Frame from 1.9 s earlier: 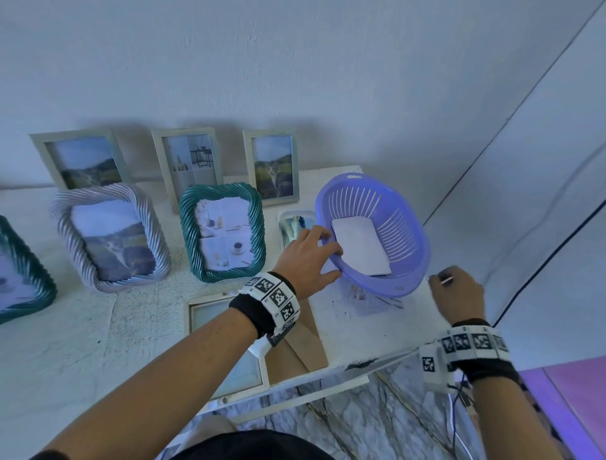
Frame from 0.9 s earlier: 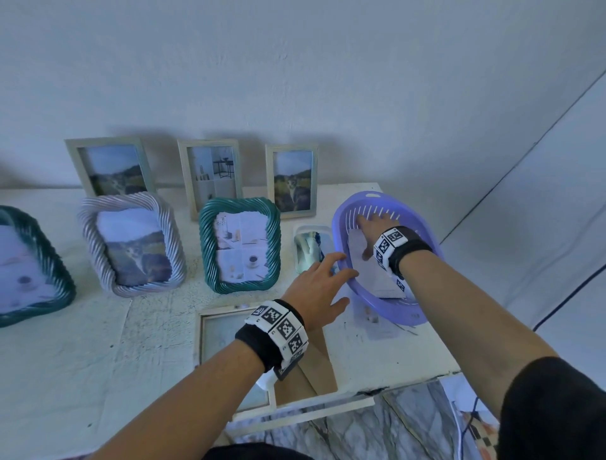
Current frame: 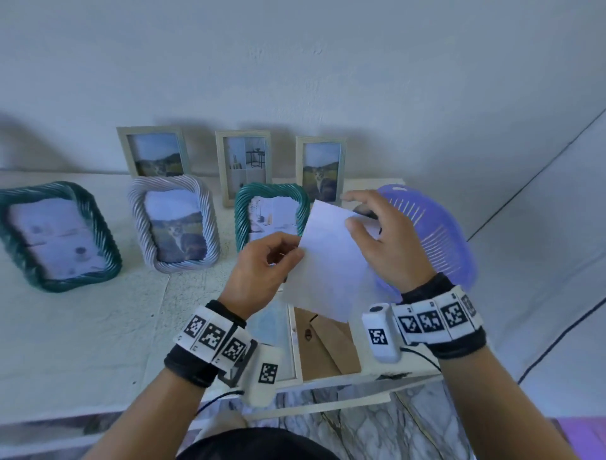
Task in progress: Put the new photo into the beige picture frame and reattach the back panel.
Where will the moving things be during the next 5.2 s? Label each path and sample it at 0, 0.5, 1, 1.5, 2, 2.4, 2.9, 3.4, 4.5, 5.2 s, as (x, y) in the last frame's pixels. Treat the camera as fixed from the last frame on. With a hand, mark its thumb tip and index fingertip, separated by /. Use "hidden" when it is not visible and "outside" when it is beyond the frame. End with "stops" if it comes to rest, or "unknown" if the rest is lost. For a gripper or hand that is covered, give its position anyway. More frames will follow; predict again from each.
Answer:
photo print of furniture: (331, 261) (277, 329) (261, 336) (261, 338) (261, 338) (261, 338) hidden hidden hidden hidden
brown back panel with stand: (326, 343) (326, 343) (326, 343) (326, 343) (318, 324) (259, 339) (250, 341) stops
left hand: (297, 249)/(303, 247) (223, 320)/(224, 313) (226, 336)/(225, 323) (226, 340)/(223, 326) (227, 339)/(224, 326) (227, 340)/(224, 327) (226, 339)/(223, 326) (226, 339)/(222, 326) (222, 341)/(236, 337) (225, 338)/(223, 331)
right hand: (352, 218)/(344, 199) (304, 328)/(300, 328) (280, 330)/(286, 321) (298, 325)/(307, 309) (321, 324)/(337, 314) (260, 338)/(278, 321) (276, 332)/(275, 318) (293, 338)/(288, 333) (283, 330)/(297, 328) (274, 303)/(271, 281)

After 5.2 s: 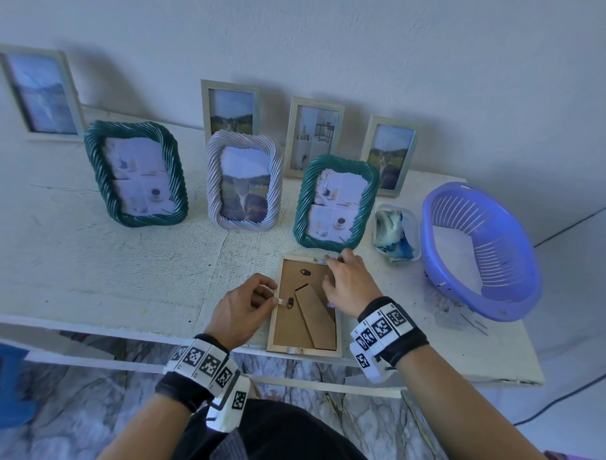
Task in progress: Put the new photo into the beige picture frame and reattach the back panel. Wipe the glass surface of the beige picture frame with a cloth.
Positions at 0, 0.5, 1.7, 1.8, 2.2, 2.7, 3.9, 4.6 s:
beige picture frame: (307, 306) (307, 306) (307, 306) (307, 306) (307, 306) (307, 306) (323, 292) (297, 292)
photo print of furniture: hidden hidden hidden hidden hidden hidden (323, 292) (296, 292)
blue and white cloth: (392, 235) (392, 235) (392, 235) (392, 235) (392, 235) (392, 235) (392, 235) (387, 220)
left hand: (277, 299)/(276, 291) (276, 298)/(275, 290) (277, 299)/(275, 290) (277, 299)/(275, 291) (277, 299)/(274, 291) (275, 292)/(275, 285) (295, 253)/(294, 235) (263, 262)/(268, 239)
right hand: (326, 276)/(324, 255) (324, 280)/(324, 258) (304, 313)/(315, 267) (294, 338)/(317, 275) (287, 343)/(316, 282) (292, 329)/(319, 277) (377, 250)/(381, 240) (388, 235)/(387, 219)

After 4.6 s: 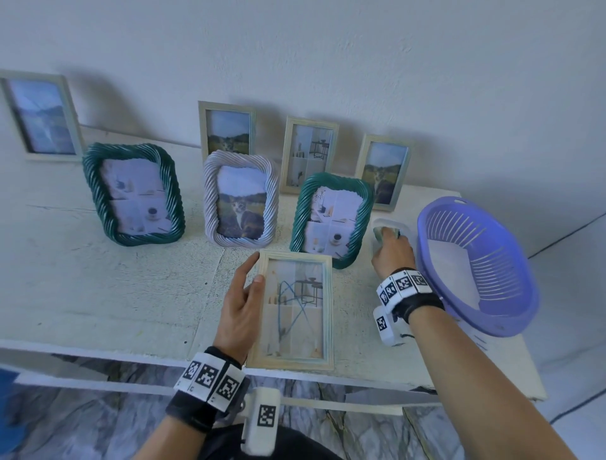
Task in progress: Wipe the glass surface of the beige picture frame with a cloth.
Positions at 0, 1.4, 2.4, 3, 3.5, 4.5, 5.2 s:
beige picture frame: (294, 310) (293, 316) (292, 319) (286, 312) (282, 318) (286, 325) (288, 325)
photo print of furniture: (294, 310) (291, 317) (290, 321) (286, 311) (282, 317) (285, 324) (289, 320)
blue and white cloth: (383, 235) (290, 295) (292, 288) (294, 329) (296, 348) (288, 337) (280, 328)
left hand: (259, 281)/(264, 258) (268, 277)/(260, 251) (269, 280)/(261, 253) (257, 274)/(251, 249) (253, 278)/(246, 253) (255, 290)/(248, 263) (259, 286)/(253, 259)
right hand: (384, 250)/(383, 234) (295, 308)/(289, 303) (299, 299)/(291, 292) (300, 340)/(292, 332) (301, 357)/(292, 350) (291, 337)/(288, 333) (284, 337)/(281, 336)

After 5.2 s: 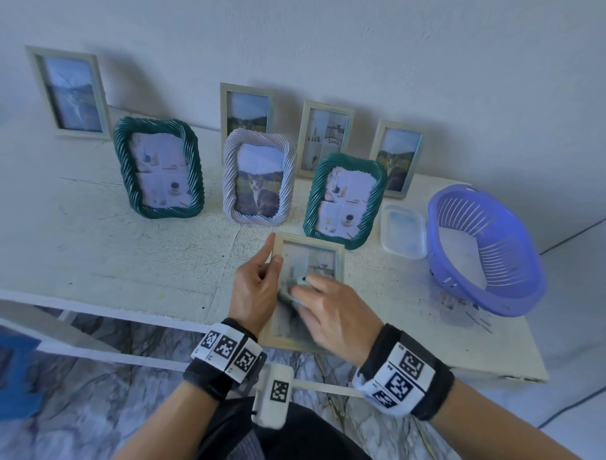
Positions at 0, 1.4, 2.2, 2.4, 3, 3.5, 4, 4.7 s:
beige picture frame: (302, 293) (307, 274) (288, 272) (287, 269) (296, 256) (328, 254) (320, 254) (336, 255)
photo print of furniture: (302, 289) (307, 274) (288, 272) (287, 269) (296, 256) (328, 255) (331, 255) (336, 255)
blue and white cloth: (296, 288) (316, 266) (381, 248) (393, 219) (396, 212) (403, 228) stops
left hand: (276, 255)/(270, 231) (277, 242)/(272, 218) (257, 241)/(258, 218) (258, 238)/(257, 215) (261, 229)/(260, 204) (321, 236)/(304, 221) (327, 240)/(312, 230) (274, 212)/(306, 234)
right hand: (298, 302)/(295, 301) (320, 269)/(319, 269) (383, 253)/(378, 244) (389, 232)/(393, 223) (387, 221)/(386, 225) (354, 245)/(341, 256) (322, 275)/(327, 265) (374, 236)/(343, 257)

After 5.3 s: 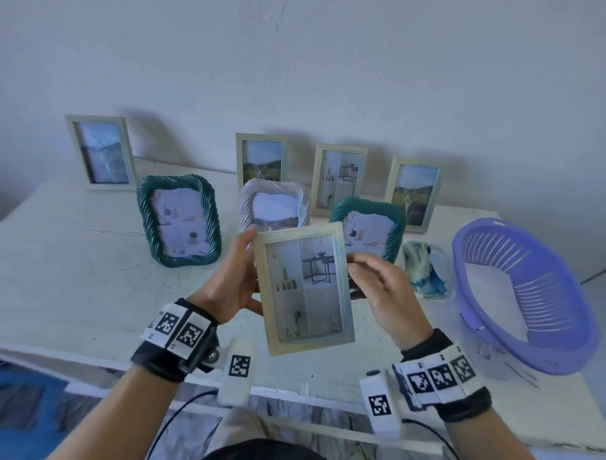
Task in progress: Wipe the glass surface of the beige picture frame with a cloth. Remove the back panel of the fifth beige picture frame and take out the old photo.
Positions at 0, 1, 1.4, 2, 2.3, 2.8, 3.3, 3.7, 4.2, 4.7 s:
beige picture frame: (304, 288) (162, 105) (171, 142) (176, 155) (180, 158) stops
photo print of furniture: (304, 288) (161, 105) (170, 142) (175, 155) (180, 158) stops
beige picture frame with cat photo: (102, 153) (102, 153) (102, 153) (102, 153) (102, 153) (104, 153) (93, 131) (110, 96) (229, 210) (303, 307)
left hand: (253, 228)/(292, 250) (128, 61)/(161, 88) (147, 109)/(171, 128) (144, 110)/(169, 142) (122, 127)/(131, 135) (68, 135)/(66, 128) (51, 117)/(46, 100) (47, 76)/(44, 46) (209, 190)/(201, 150) (320, 295)/(283, 236)
right hand: (352, 267)/(340, 261) (191, 86)/(197, 60) (195, 120)/(197, 107) (201, 132)/(203, 120) (165, 96)/(172, 97) (113, 118)/(111, 109) (94, 88)/(99, 90) (104, 49)/(117, 36) (239, 176)/(262, 146) (339, 267)/(309, 263)

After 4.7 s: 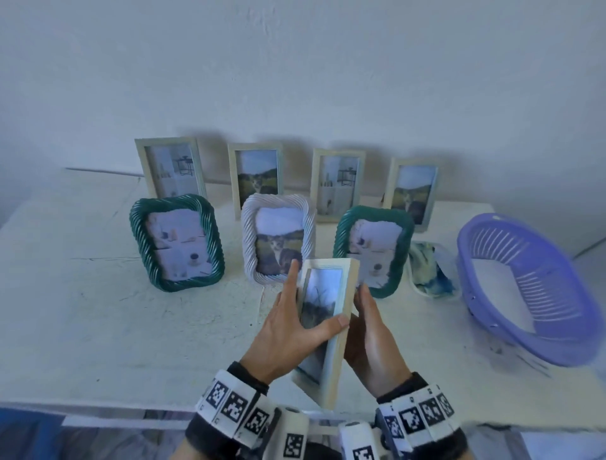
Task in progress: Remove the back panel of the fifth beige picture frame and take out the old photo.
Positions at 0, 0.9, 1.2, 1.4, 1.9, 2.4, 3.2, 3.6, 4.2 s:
beige picture frame with cat photo: (324, 327) (335, 349) stops
left hand: (348, 320)/(296, 255) (309, 338)/(300, 328) (310, 334)/(299, 329) (309, 327)/(299, 329) stops
right hand: (360, 285)/(326, 280) (364, 340)/(354, 330) (352, 345)/(352, 339) (348, 343)/(355, 342) (358, 347)/(355, 322) (331, 303)/(348, 302) (343, 307)/(349, 303) (334, 397)/(351, 391) (341, 411)/(345, 395)

